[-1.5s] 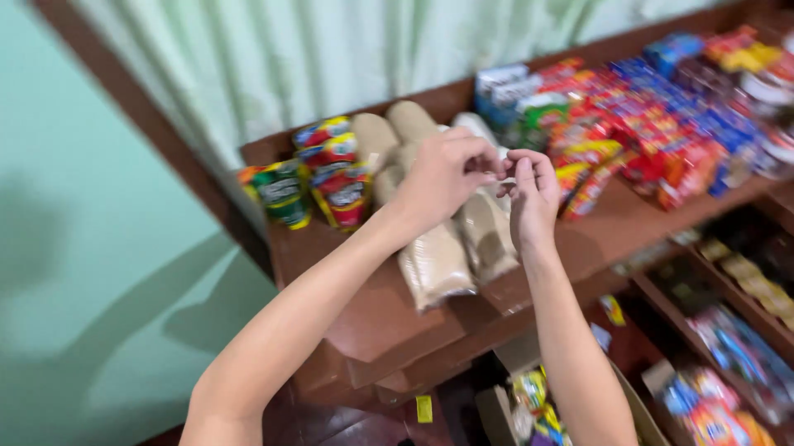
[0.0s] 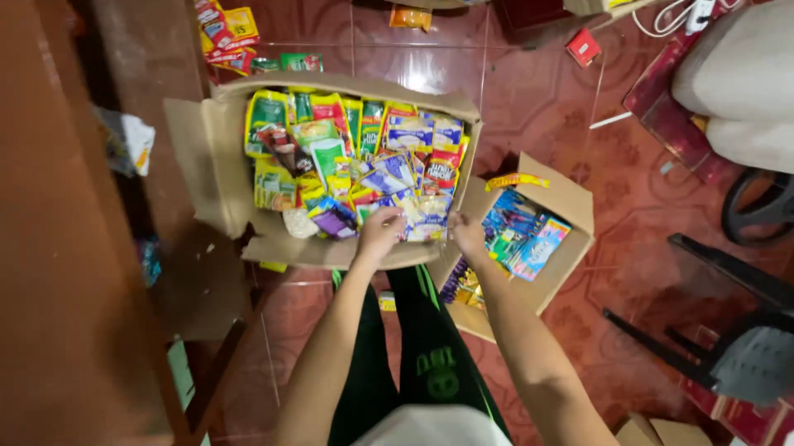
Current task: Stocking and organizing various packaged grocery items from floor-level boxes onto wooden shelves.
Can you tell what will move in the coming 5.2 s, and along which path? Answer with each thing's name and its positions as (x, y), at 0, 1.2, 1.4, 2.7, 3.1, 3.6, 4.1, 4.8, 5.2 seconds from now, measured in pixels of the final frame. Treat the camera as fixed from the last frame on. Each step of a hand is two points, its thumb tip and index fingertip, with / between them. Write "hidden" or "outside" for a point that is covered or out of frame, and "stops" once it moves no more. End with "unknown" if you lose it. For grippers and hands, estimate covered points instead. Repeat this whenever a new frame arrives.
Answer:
red Datu Puti soy sauce pouch: (440, 171) (419, 213) (410, 229) outside hidden hidden outside outside outside
left hand: (404, 219)/(403, 213) (416, 170)/(402, 150) (393, 178)/(403, 190) outside unknown
right hand: (451, 222)/(449, 223) (423, 224)/(425, 220) (418, 227)/(420, 216) outside unknown

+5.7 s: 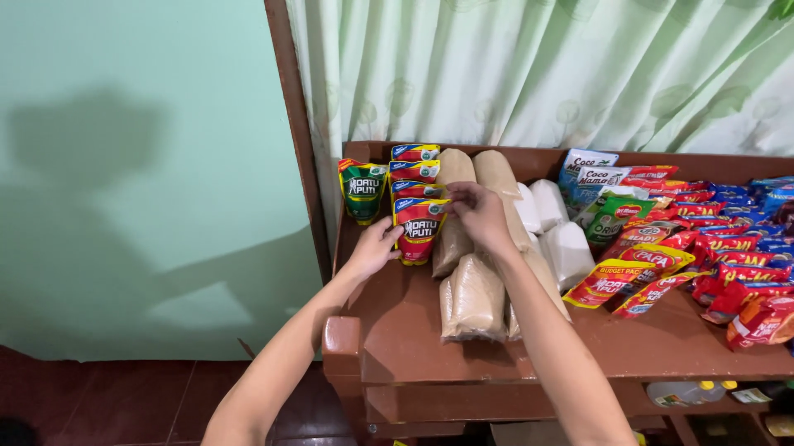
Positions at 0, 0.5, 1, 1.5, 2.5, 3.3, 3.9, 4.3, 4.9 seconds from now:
left hand: (401, 229)/(405, 223) (403, 231)/(402, 224) (463, 147)/(469, 147) (749, 381)/(732, 371) outside outside outside outside outside
right hand: (456, 203)/(448, 188) (454, 200)/(450, 194) (496, 224)/(493, 213) (706, 409)/(706, 397) outside outside outside outside outside

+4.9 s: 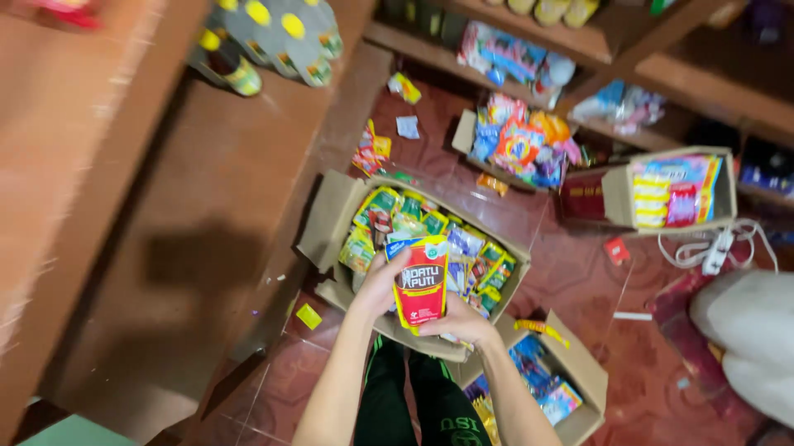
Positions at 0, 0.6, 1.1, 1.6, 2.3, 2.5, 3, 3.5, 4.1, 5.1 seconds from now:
red Datu Puti soy sauce pouch: (419, 285) (340, 360) outside hidden outside outside outside outside outside outside
left hand: (407, 251)/(417, 245) (334, 340)/(338, 321) outside unknown
right hand: (420, 332)/(410, 299) (360, 433)/(336, 367) outside unknown

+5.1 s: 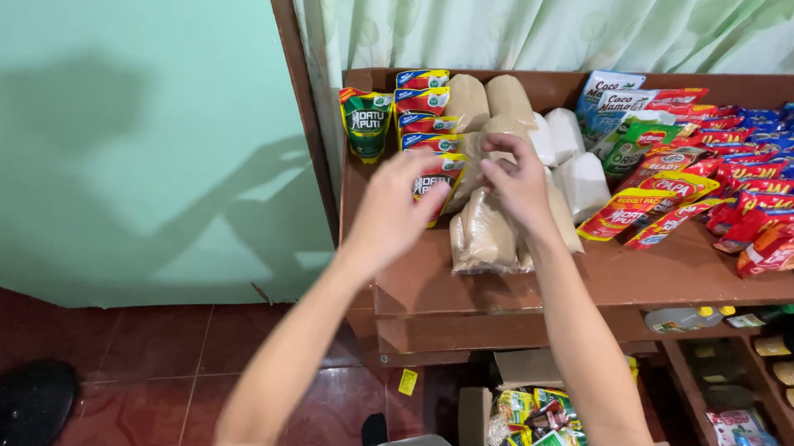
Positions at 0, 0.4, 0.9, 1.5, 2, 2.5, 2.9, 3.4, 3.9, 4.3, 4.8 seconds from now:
green Datu Puti vinegar pouch: hidden hidden outside outside outside outside outside outside outside outside (714, 432)
left hand: (444, 188)/(437, 162) (551, 358)/(557, 339) (589, 445)/(597, 437) outside outside outside outside outside (567, 434)/outside (655, 433)/outside (743, 380)/(757, 397)
right hand: (485, 166)/(489, 140) (607, 268)/(618, 250) outside outside outside outside outside outside outside outside outside/(672, 426)

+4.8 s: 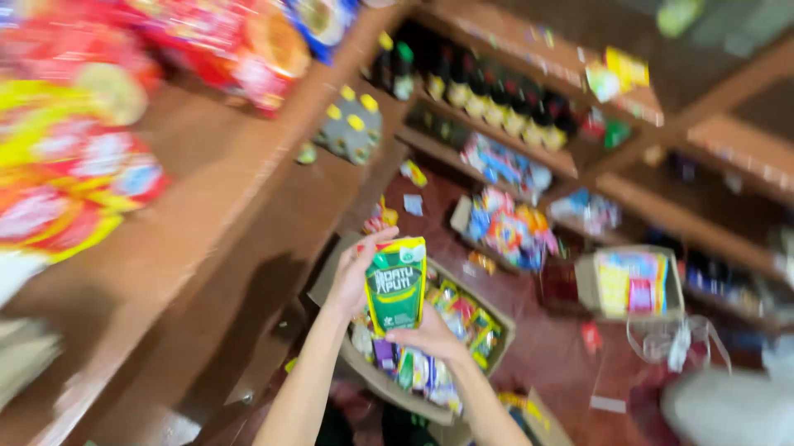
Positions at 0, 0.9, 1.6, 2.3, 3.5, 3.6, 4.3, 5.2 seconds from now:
green Datu Puti vinegar pouch: (396, 286) outside outside outside outside outside hidden hidden
right hand: (386, 335)/(384, 298) outside outside outside outside outside (359, 282)/(354, 277) (443, 331)/(439, 323)

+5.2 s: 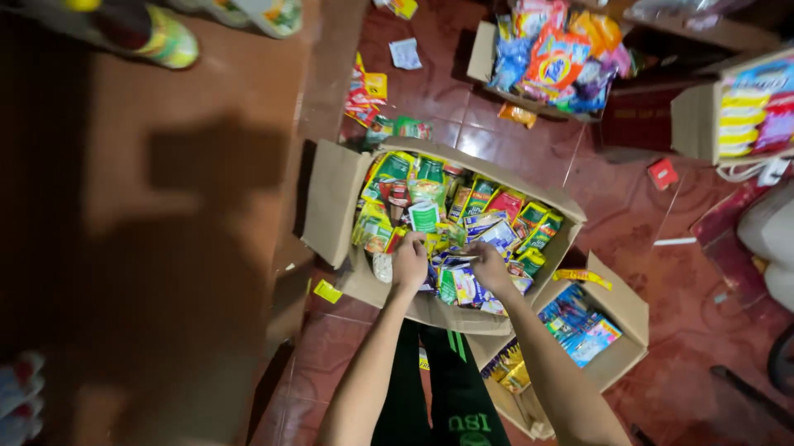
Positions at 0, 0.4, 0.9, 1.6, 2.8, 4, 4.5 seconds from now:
green Datu Puti vinegar pouch: (429, 173) (429, 173) (429, 184) (447, 227) outside hidden outside
left hand: (419, 242)/(421, 235) (414, 216)/(417, 193) (412, 213)/(417, 198) (437, 197)/(426, 189) outside/(296, 445) unknown
right hand: (475, 261)/(467, 251) (445, 207)/(448, 198) (430, 188)/(437, 190) (442, 225)/(444, 222) (390, 357)/(340, 344) unknown

